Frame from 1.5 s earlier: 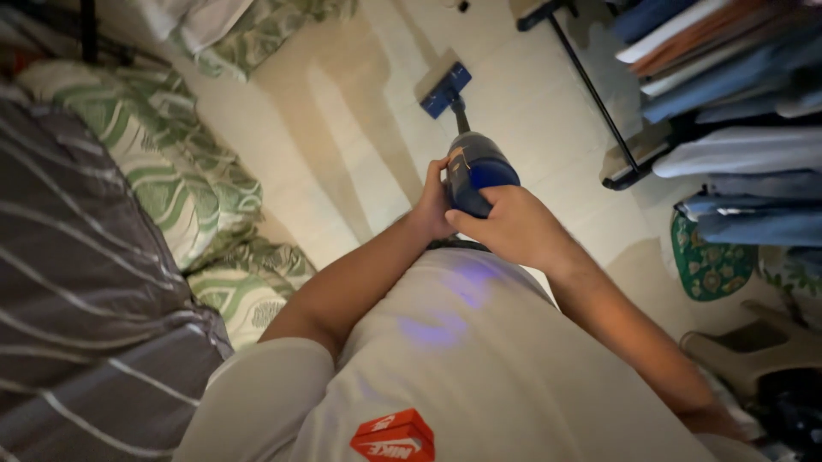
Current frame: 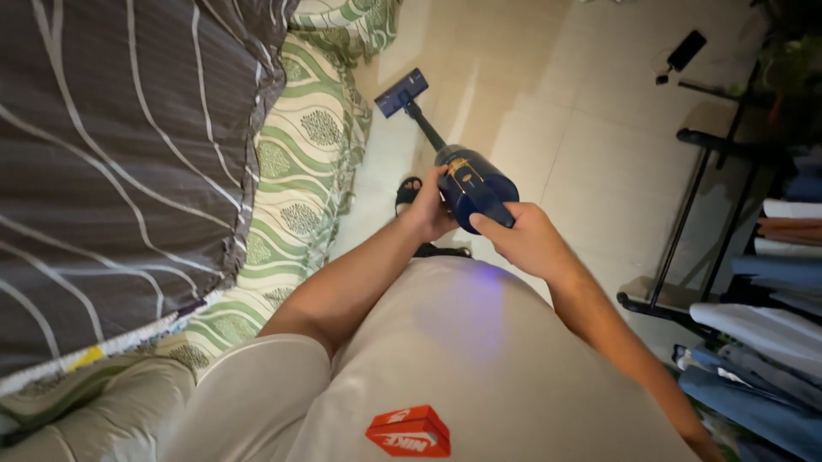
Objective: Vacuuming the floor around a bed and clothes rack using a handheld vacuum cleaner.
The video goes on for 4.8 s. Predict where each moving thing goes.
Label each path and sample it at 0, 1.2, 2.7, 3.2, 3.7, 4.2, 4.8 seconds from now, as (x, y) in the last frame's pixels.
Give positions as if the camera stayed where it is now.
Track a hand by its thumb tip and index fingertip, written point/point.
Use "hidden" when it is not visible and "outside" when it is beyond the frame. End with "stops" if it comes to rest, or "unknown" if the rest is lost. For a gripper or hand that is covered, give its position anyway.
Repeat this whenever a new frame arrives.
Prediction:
dark blue stick vacuum cleaner: (465, 177) (397, 147) (421, 176) (427, 175) (415, 214) (410, 195) (468, 224)
left hand: (445, 165)/(470, 179) (381, 134)/(408, 152) (421, 143)/(439, 172) (426, 150)/(440, 175) (415, 183)/(428, 210) (409, 171)/(421, 191) (474, 191)/(478, 220)
right hand: (474, 221)/(492, 242) (389, 196)/(405, 209) (433, 195)/(431, 227) (427, 209)/(423, 239) (407, 246)/(397, 279) (398, 232)/(393, 265) (472, 251)/(469, 268)

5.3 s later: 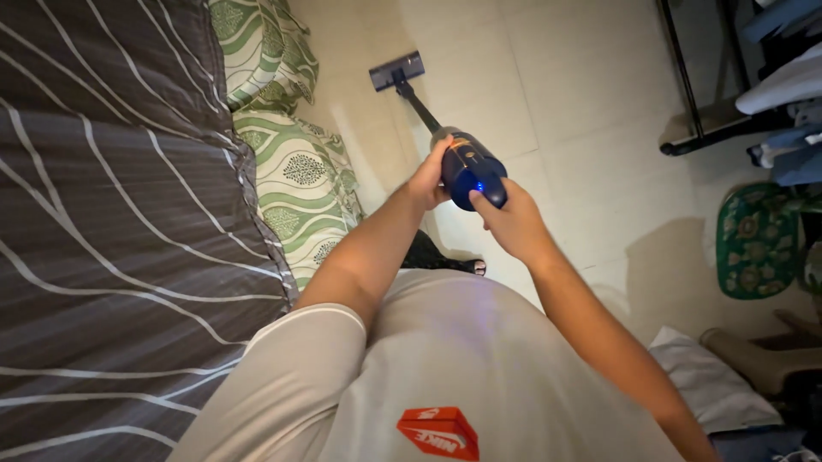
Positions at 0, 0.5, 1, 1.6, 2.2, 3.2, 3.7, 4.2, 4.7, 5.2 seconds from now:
dark blue stick vacuum cleaner: (462, 157) (468, 155) (479, 168) (470, 156) (490, 171) (513, 159) (525, 153) (621, 192) (597, 163) (587, 127)
left hand: (448, 135)/(469, 151) (455, 132)/(469, 144) (463, 142)/(486, 158) (455, 134)/(479, 149) (476, 148)/(499, 165) (496, 135)/(516, 149) (508, 133)/(526, 146) (593, 164)/(616, 184) (568, 145)/(586, 158) (562, 111)/(580, 128)
right hand: (472, 194)/(479, 198) (482, 197)/(488, 203) (494, 206)/(494, 210) (486, 188)/(489, 197) (509, 204)/(511, 211) (534, 195)/(536, 206) (549, 191)/(547, 200) (656, 228)/(650, 239) (629, 207)/(628, 217) (614, 161)/(614, 178)

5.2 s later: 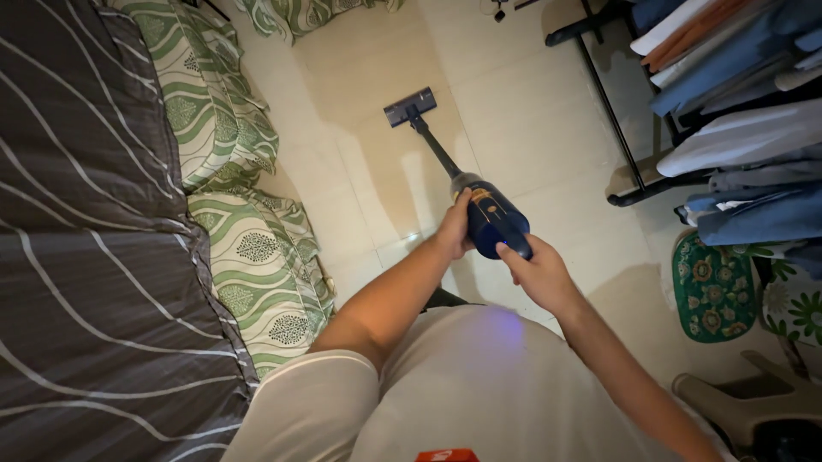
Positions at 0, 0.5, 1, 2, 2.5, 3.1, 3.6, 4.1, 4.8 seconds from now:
dark blue stick vacuum cleaner: (485, 208) (521, 233) (543, 243) (548, 256) (572, 246) (553, 195) (591, 222) (593, 243) (553, 225)
left hand: (468, 189)/(489, 202) (502, 207)/(522, 226) (519, 219)/(537, 236) (530, 227)/(546, 245) (549, 222)/(560, 238) (528, 177)/(541, 197) (567, 196)/(572, 217) (574, 215)/(578, 233) (536, 206)/(543, 217)
right hand: (500, 246)/(506, 260) (551, 262)/(549, 270) (577, 279)/(574, 289) (580, 291)/(583, 307) (611, 282)/(608, 288) (581, 222)/(584, 235) (634, 252)/(628, 262) (652, 272)/(642, 280) (587, 261)/(589, 278)

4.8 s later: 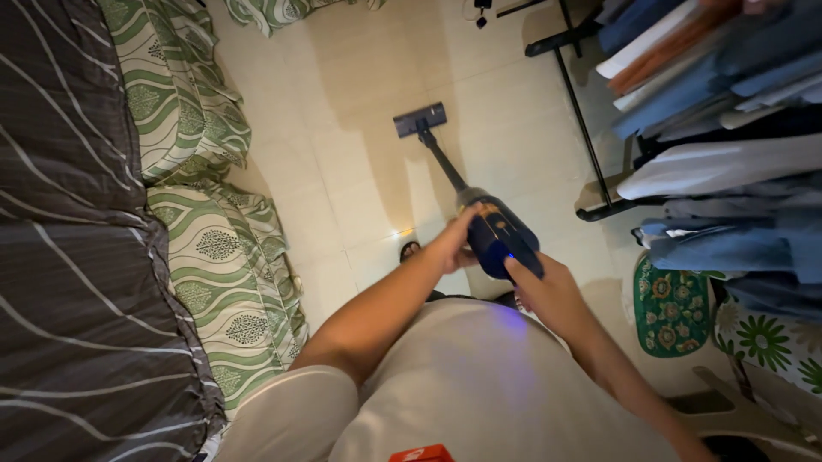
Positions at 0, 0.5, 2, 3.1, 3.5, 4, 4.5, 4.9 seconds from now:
dark blue stick vacuum cleaner: (489, 222) (476, 199) (346, 275) (222, 245) (207, 263) (175, 228) (218, 274) (213, 258)
left hand: (478, 203)/(489, 215) (465, 180)/(481, 200) (337, 251)/(370, 256) (216, 229)/(259, 229) (200, 252)/(244, 245) (170, 218)/(211, 216) (209, 254)/(252, 254) (211, 242)/(251, 243)
right hand: (510, 259)/(513, 277) (501, 228)/(501, 244) (359, 319)/(375, 339) (215, 286)/(239, 295) (198, 312)/(222, 315) (157, 273)/(182, 280) (214, 314)/(237, 334) (205, 302)/(226, 315)

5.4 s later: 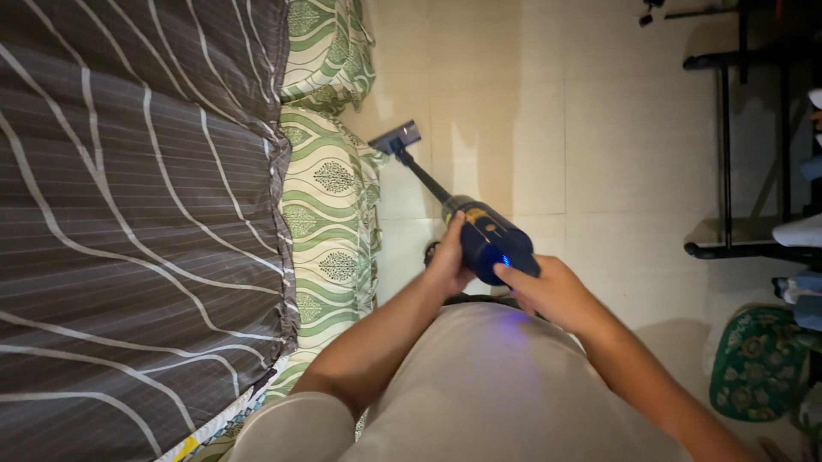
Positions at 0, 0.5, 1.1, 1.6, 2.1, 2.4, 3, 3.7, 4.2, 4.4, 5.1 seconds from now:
dark blue stick vacuum cleaner: (479, 228) (525, 230) (556, 222) (550, 203) (575, 226) (629, 232) (624, 201) (730, 185) (698, 154) (748, 174) outside
left hand: (458, 211)/(488, 223) (513, 206)/(525, 219) (541, 201)/(559, 218) (537, 185)/(554, 203) (558, 203)/(577, 226) (609, 205)/(630, 232) (606, 182)/(621, 202) (696, 166)/(718, 194) (675, 138)/(689, 163) (720, 156)/(733, 184) (803, 183)/outside
right hand: (499, 269)/(517, 298) (562, 259)/(564, 286) (585, 253)/(588, 282) (569, 237)/(565, 257) (597, 257)/(592, 283) (673, 257)/(663, 289) (653, 231)/(648, 255) (796, 194)/(775, 223) (741, 173)/(722, 196) (804, 194)/(784, 220) outside

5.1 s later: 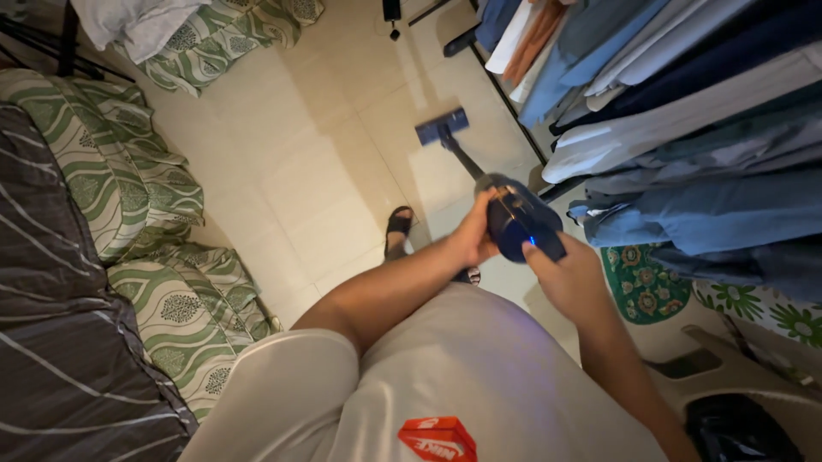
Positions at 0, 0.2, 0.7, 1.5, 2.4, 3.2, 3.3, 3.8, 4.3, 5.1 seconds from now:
dark blue stick vacuum cleaner: (510, 207) (502, 190) (501, 211) (502, 227) (534, 405) (549, 391) (535, 372) (469, 310) (456, 320) (397, 342)
left hand: (493, 187)/(523, 201) (484, 172)/(512, 185) (491, 193)/(513, 210) (499, 202)/(504, 222) (518, 357)/(528, 366) (532, 342)/(539, 356) (517, 329)/(524, 342) (448, 281)/(461, 293) (448, 292)/(454, 296) (399, 315)/(395, 305)
right hand: (527, 247)/(536, 250) (521, 227)/(528, 238) (519, 249)/(525, 272) (519, 270)/(510, 285) outside outside (562, 440)/(549, 453) (470, 372)/(472, 387) (457, 382)/(454, 397) (393, 416)/(392, 440)

